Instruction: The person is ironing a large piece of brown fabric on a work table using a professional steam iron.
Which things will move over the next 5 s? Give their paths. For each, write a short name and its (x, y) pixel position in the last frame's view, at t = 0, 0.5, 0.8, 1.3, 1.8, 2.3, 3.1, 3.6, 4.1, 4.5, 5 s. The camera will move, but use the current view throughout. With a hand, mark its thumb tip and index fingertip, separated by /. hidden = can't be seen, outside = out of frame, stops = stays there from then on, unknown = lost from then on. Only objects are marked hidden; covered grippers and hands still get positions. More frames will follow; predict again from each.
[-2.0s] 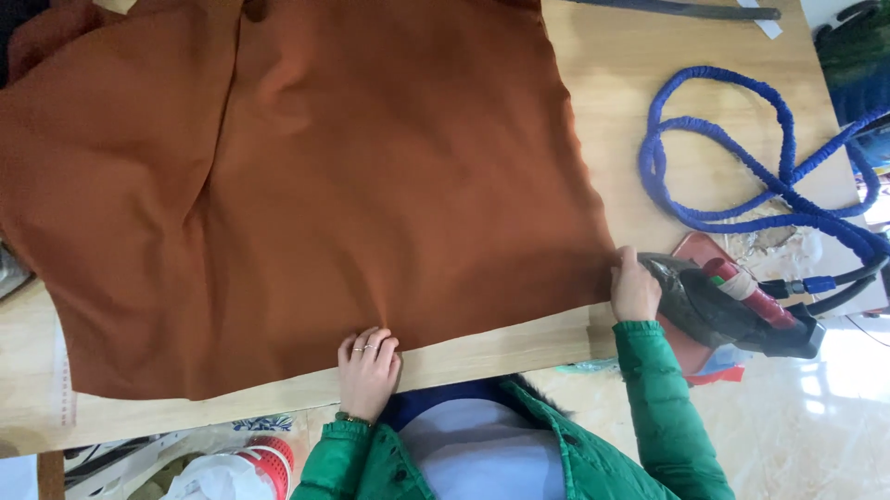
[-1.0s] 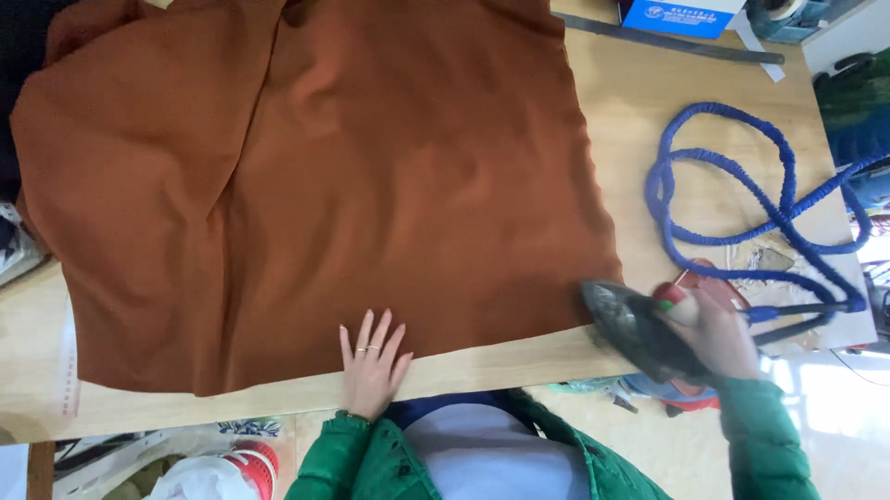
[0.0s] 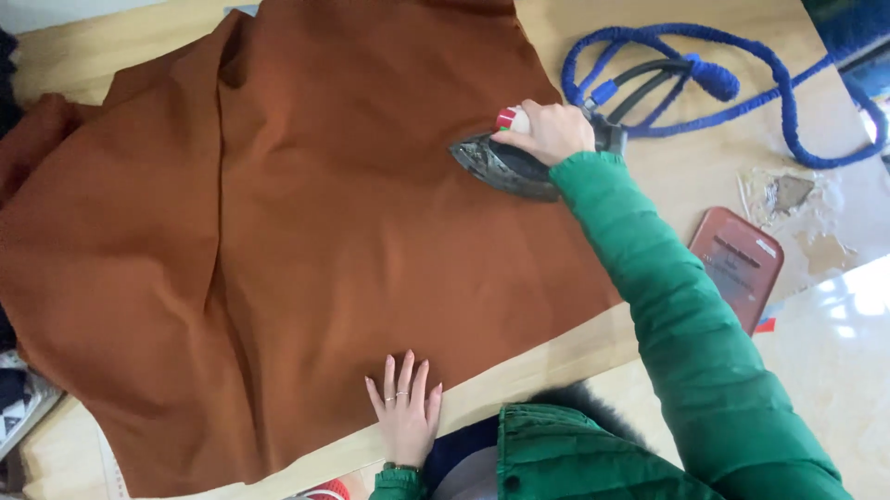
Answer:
steam iron with red handle and blue hose: (526, 158) (586, 285) (595, 263) (554, 162) (578, 254) (492, 212) (549, 317) (556, 328) (563, 344) (542, 324) (540, 354)
left hand: (438, 385)/(426, 364) (441, 383)/(426, 357) (443, 382)/(425, 357) (552, 362)/(530, 341) (557, 358)/(540, 340) (559, 365)/(543, 345) (565, 367)/(559, 356) (575, 373)/(567, 356) (440, 399)/(420, 384) (407, 400)/(384, 391) (406, 403)/(383, 393)
right hand: (494, 135)/(523, 116) (568, 302)/(595, 269) (576, 270)/(606, 249) (515, 140)/(550, 117) (550, 265)/(563, 225) (450, 213)/(471, 175) (518, 334)/(530, 293) (526, 337)/(538, 300) (533, 358)/(547, 322) (507, 336)/(517, 296) (504, 374)/(519, 334)

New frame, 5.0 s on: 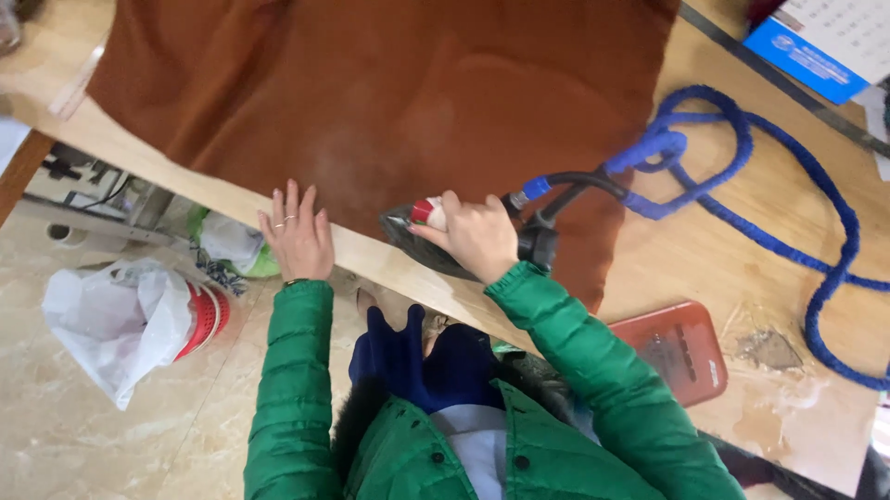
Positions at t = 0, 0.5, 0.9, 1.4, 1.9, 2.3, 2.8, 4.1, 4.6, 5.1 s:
steam iron with red handle and blue hose: (452, 239) (573, 203) (575, 268) (573, 236) (564, 128) (564, 100) (465, 172) (368, 107) (337, 45) (358, 28)
left hand: (323, 212)/(313, 188) (320, 208)/(313, 183) (321, 206)/(312, 182) (330, 208)/(311, 185) (332, 211)/(313, 188) (344, 217)/(317, 189) (327, 153)/(319, 112) (307, 178)/(283, 137) (294, 175)/(267, 141) (295, 174)/(270, 144)
right hand: (412, 232)/(450, 214) (546, 187)/(585, 171) (548, 273)/(585, 254) (544, 223)/(584, 213) (542, 95)/(586, 92) (547, 58)/(588, 65) (435, 169)/(476, 159) (333, 111)/(375, 98) (282, 29)/(331, 22) outside

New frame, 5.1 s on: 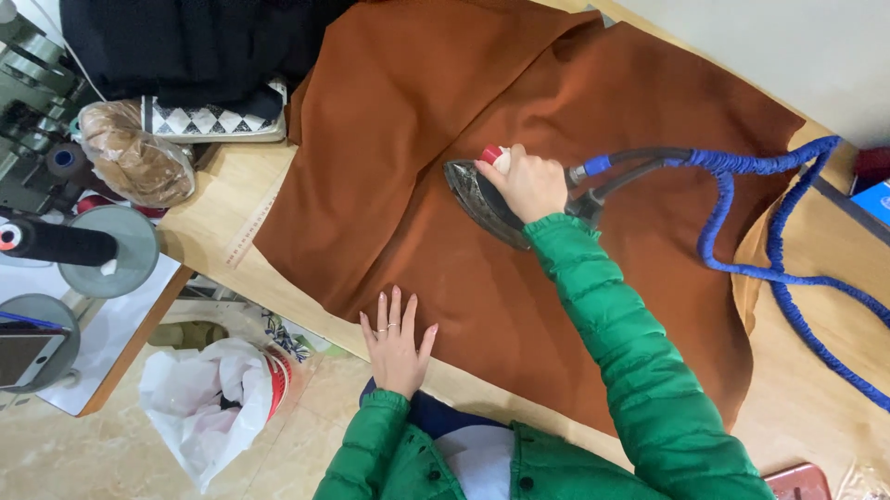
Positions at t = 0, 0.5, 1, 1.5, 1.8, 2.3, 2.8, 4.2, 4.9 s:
steam iron with red handle and blue hose: (509, 196) (503, 253) (528, 241) (544, 171) (540, 244) (589, 297) (632, 171) (644, 295) (712, 199)
left hand: (436, 325)/(415, 296) (436, 325)/(420, 299) (450, 332)/(444, 303) (449, 330)/(441, 299) (458, 332)/(435, 289) (461, 330)/(444, 289) (492, 317)/(480, 274) (504, 290)/(498, 251) (511, 309)/(509, 270)
right hand: (477, 168)/(517, 167) (458, 244)/(497, 230) (492, 230)/(532, 215) (520, 134)/(557, 139) (508, 226)/(534, 212) (556, 291)/(597, 289) (617, 130)/(652, 140) (617, 279)/(660, 283) (700, 168)/(738, 176)

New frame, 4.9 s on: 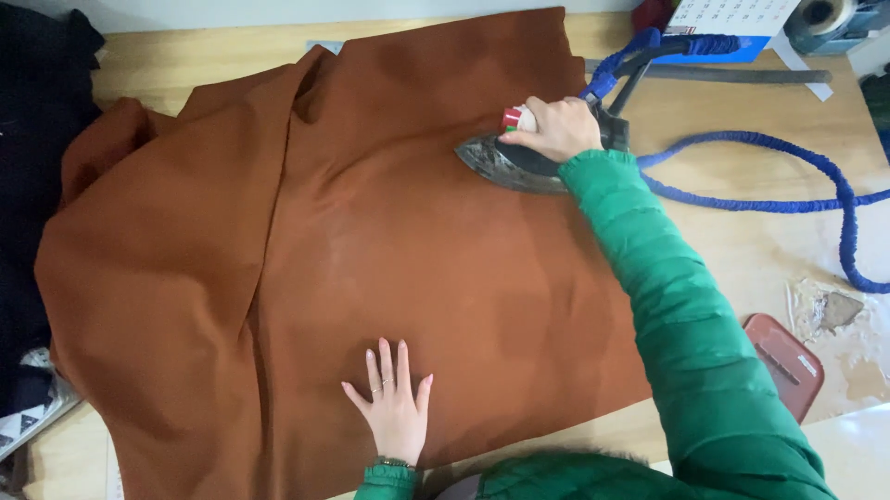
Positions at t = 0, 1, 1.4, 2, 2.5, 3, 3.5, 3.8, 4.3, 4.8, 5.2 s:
steam iron with red handle and blue hose: (531, 156) (573, 139) (592, 197) (547, 210) (509, 171) (549, 320) (495, 182) (502, 188) (605, 365) (626, 288) (617, 242)
left hand: (428, 376)/(401, 344) (441, 378)/(415, 345) (452, 382)/(429, 347) (476, 388)/(453, 347) (474, 386)/(452, 347) (382, 270)/(351, 240) (378, 270)/(346, 242) (379, 270)/(343, 243) (371, 265)/(336, 240) (508, 377)/(486, 341) (509, 392)/(482, 366)
right hand: (502, 137)/(539, 121) (547, 114)/(581, 98) (569, 187)/(596, 163) (517, 204)/(550, 183) (474, 155)/(508, 136) (521, 342)/(549, 309) (459, 174)/(492, 150) (467, 178)/(499, 152) (583, 392)/(608, 357) (603, 287)/(633, 256) (589, 234)/(619, 209)

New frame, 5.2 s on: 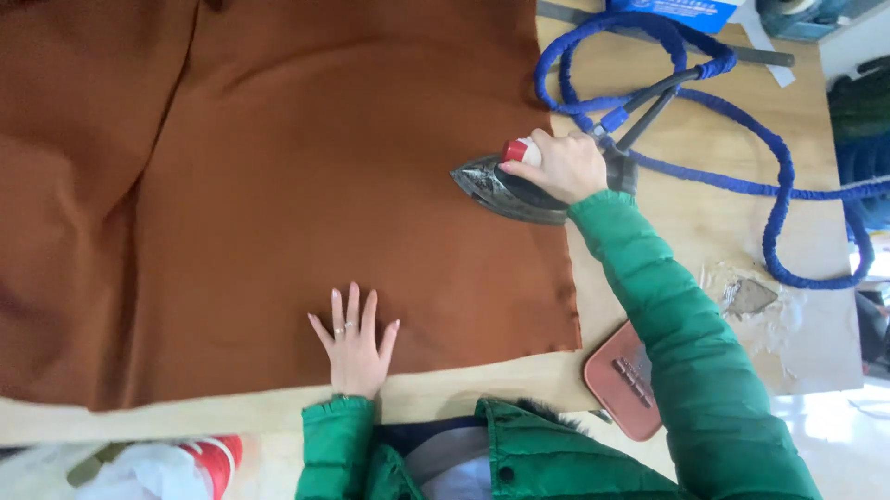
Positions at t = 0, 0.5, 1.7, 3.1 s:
steam iron with red handle and blue hose: (531, 183) (540, 303) (485, 335) (691, 365)
left hand: (399, 322)/(374, 292) (386, 314)/(369, 295) (314, 340)/(283, 331) (310, 337)/(279, 325)
right hand: (503, 170)/(539, 150) (517, 330)/(543, 298) (451, 367)/(483, 334) (680, 371)/(713, 364)

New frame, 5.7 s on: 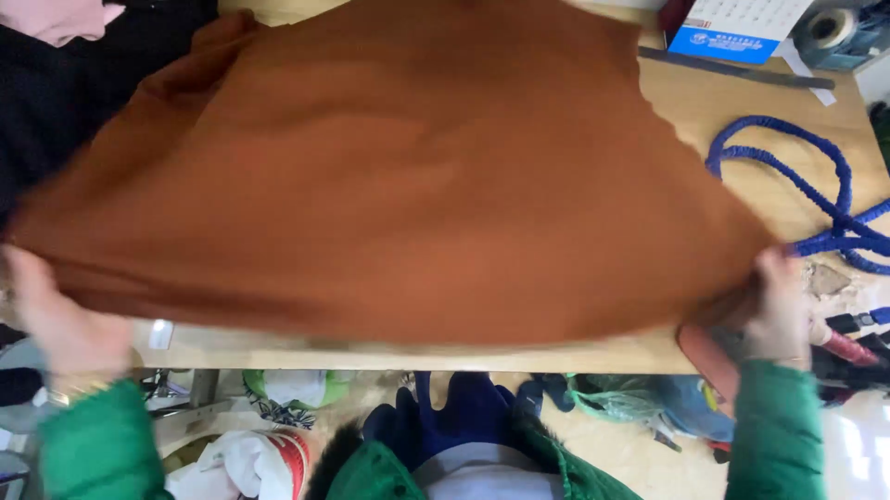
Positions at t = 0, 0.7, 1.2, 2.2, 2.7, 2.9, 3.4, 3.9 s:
steam iron with red handle and blue hose: (832, 350) (832, 350) (832, 350) (772, 330) (590, 262) (510, 257) (387, 203) (353, 117)
large brown fabric: (396, 181) (400, 213) (387, 216) stops
left hand: (33, 238)/(54, 198) (168, 376)/(175, 361) (199, 390)/(181, 384) (539, 335)/(542, 302) (437, 319)/(425, 282) (345, 298)/(315, 270) (349, 238)/(327, 209) (330, 238)/(306, 212)
right hand: (767, 250)/(766, 240) (688, 348)/(721, 323) (689, 388)/(726, 373) (777, 321)/(780, 310) (598, 265)/(603, 232) (522, 266)/(519, 234) (370, 224)/(407, 210) (337, 115)/(379, 105)

